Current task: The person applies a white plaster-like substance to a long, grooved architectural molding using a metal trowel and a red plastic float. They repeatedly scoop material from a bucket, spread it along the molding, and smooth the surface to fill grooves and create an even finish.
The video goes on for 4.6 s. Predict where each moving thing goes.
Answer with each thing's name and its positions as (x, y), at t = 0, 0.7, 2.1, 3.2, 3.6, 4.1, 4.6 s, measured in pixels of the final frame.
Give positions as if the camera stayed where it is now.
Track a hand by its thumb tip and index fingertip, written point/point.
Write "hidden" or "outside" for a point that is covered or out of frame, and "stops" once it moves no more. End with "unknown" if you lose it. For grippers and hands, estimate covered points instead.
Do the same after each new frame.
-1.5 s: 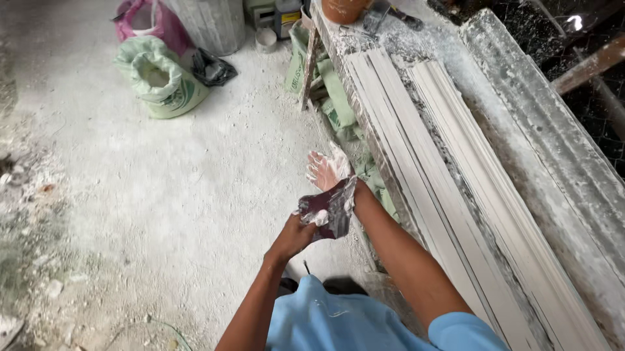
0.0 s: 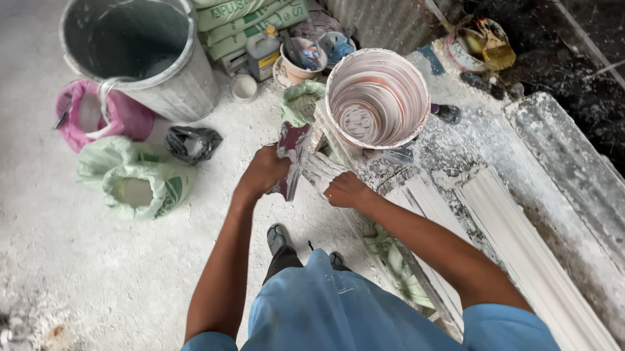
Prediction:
dark red plastic float: (292, 159) (299, 168) (248, 150) (311, 183) (315, 186) (295, 195) (297, 182)
flat metal trowel blade: (398, 154) (398, 154) (398, 154) (398, 154) (386, 178) (371, 179) (347, 212)
left hand: (286, 160)/(288, 153) (296, 167)/(298, 167) (236, 167)/(242, 158) (294, 194)/(299, 183) (302, 200)/(306, 186) (282, 208)/(287, 196) (277, 195)/(287, 181)
right hand: (336, 198)/(338, 198) (321, 192)/(323, 186) (328, 95)/(329, 90) (418, 180)/(415, 174) (370, 188)/(377, 191) (367, 179)/(368, 175) (343, 208)/(350, 204)

